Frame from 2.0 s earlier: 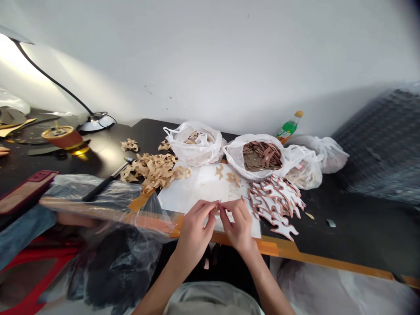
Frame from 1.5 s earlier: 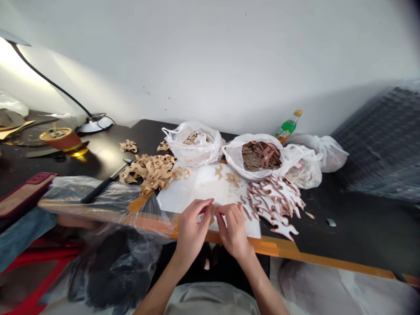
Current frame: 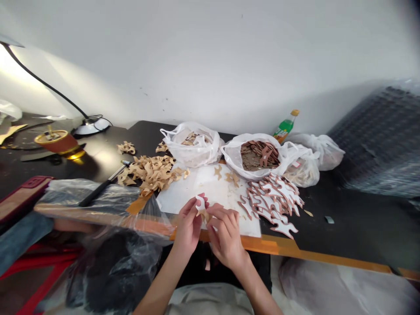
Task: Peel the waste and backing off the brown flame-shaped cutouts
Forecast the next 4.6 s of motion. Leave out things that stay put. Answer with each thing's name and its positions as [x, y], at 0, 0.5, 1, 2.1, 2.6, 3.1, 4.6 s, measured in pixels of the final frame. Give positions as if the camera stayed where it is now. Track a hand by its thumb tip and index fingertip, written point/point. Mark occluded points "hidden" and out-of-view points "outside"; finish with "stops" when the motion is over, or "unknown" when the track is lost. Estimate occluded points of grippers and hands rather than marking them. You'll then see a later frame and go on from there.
white flame-shaped sticker: [200, 202] [189, 201] [191, 210] [140, 214] [121, 234] hidden [210, 214]
brown flame-shaped cutout: [231, 213] [231, 213] [231, 213] [231, 213] [231, 213] [231, 213] [210, 212]
tan backing paper: [204, 214] [198, 211] [196, 216] [180, 219] [168, 175] hidden hidden
left hand: [200, 204]/[201, 198] [190, 202]/[190, 197] [192, 211]/[196, 205] [131, 208]/[135, 201] [112, 230]/[115, 224] [190, 203]/[194, 196] [207, 219]/[209, 208]
right hand: [213, 227]/[206, 224] [211, 221]/[208, 222] [197, 214]/[198, 228] [182, 213]/[189, 226] [169, 172]/[175, 178] [194, 202]/[198, 205] [224, 209]/[224, 213]

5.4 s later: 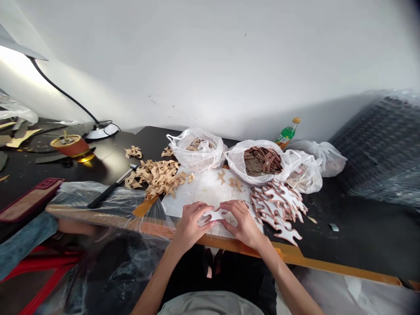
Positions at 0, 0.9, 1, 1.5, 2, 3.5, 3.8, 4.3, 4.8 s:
brown flame-shaped cutout: [215, 216] [214, 208] stops

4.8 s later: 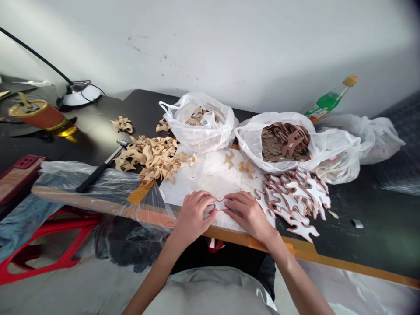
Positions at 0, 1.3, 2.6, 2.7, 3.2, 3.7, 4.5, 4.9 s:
white flame-shaped sticker: [220, 206] [215, 206] [315, 204] [320, 204] hidden hidden hidden hidden
brown flame-shaped cutout: [220, 207] [215, 207] [314, 207] [319, 206] hidden hidden hidden hidden
white flame-shaped sticker: hidden hidden hidden hidden hidden [225, 158] [220, 198] [225, 209]
tan backing paper: [230, 159] [230, 159] [230, 159] [230, 159] [230, 159] [226, 159] [220, 198] [225, 209]
brown flame-shaped cutout: hidden hidden hidden hidden [286, 139] [281, 147] [228, 195] [231, 198]
left hand: [214, 208]/[217, 202] [212, 224]/[215, 208] [226, 158]/[228, 160] [218, 159]/[222, 161] [209, 162]/[207, 163] [226, 158]/[225, 159] [228, 206]/[225, 201] [235, 217]/[234, 212]
right hand: [226, 211]/[224, 207] [219, 226]/[217, 204] [297, 206]/[302, 194] [311, 196]/[317, 186] [301, 147]/[300, 151] [300, 148]/[296, 147] [251, 217]/[247, 212] [254, 220]/[252, 222]

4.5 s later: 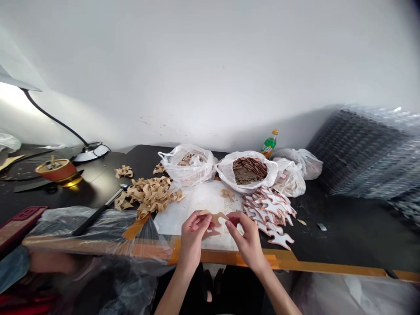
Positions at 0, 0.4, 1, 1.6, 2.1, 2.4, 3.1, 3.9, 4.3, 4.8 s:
white flame-shaped sticker: [205, 213] [208, 218] [218, 224] [220, 227] [212, 227] [207, 226] [192, 227] [142, 239] [119, 245] [139, 240]
tan backing paper: [205, 212] [208, 217] [217, 224] [220, 229] [211, 243] [209, 240] [197, 244] [160, 270] [152, 230] [175, 195]
brown flame-shaped cutout: [217, 222] [221, 225] hidden hidden hidden [209, 230] stops
left hand: [211, 216]/[210, 216] [215, 221]/[216, 221] [221, 231]/[225, 239] [225, 233]/[227, 238] [210, 225]/[215, 224] [206, 222]/[209, 222] [194, 223]/[193, 227] unknown
right hand: [228, 221]/[226, 220] [231, 224]/[229, 225] [223, 228]/[218, 222] [226, 234]/[222, 229] [221, 242]/[214, 239] [221, 247]/[213, 243] [207, 259]/[197, 253] [169, 283]/[160, 289] [159, 227]/[155, 231] [176, 191]/[175, 194]

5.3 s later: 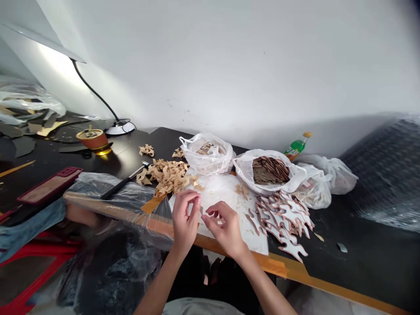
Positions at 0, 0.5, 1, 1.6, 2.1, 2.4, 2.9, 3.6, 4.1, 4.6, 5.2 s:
white flame-shaped sticker: [199, 208] [223, 215] [226, 219] [219, 216] [222, 218] [225, 217] [224, 218] stops
brown flame-shaped cutout: [214, 217] [214, 217] [214, 217] [214, 217] [222, 221] stops
left hand: [198, 200]/[200, 197] [220, 215]/[221, 201] [223, 222]/[227, 215] [212, 219]/[218, 208] [215, 219]/[221, 213] [216, 219]/[223, 214] [217, 219]/[224, 209] [217, 220]/[220, 212] stops
right hand: [204, 216]/[206, 215] [229, 211]/[227, 216] [234, 219]/[231, 223] [223, 225]/[221, 219] [232, 220]/[228, 212] [231, 225]/[228, 211] [227, 223]/[226, 214] [226, 223]/[226, 214] stops

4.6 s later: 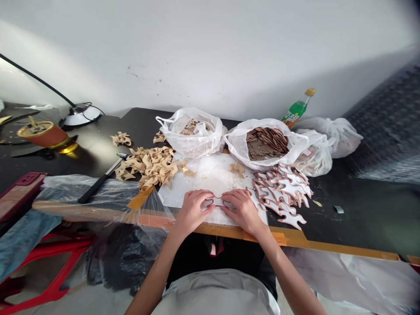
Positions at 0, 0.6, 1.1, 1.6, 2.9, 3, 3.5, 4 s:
white flame-shaped sticker: [217, 202] [217, 202] [217, 202] [219, 204] [212, 207] [212, 212] [253, 211] [290, 184]
brown flame-shaped cutout: [217, 203] [217, 203] [217, 203] [219, 205] [212, 208] [213, 214] [255, 213] [292, 186]
left hand: [212, 204]/[214, 198] [210, 204]/[215, 198] [209, 205]/[216, 200] [216, 216]/[220, 199] [199, 186]/[200, 179] [197, 171]/[198, 166] [193, 138]/[192, 133] [194, 132]/[193, 135]
right hand: [222, 206]/[220, 201] [222, 207]/[221, 201] [222, 208]/[220, 202] [223, 218]/[219, 200] [212, 231]/[211, 207] [213, 235]/[211, 214] [259, 223]/[249, 213] [281, 188]/[282, 175]

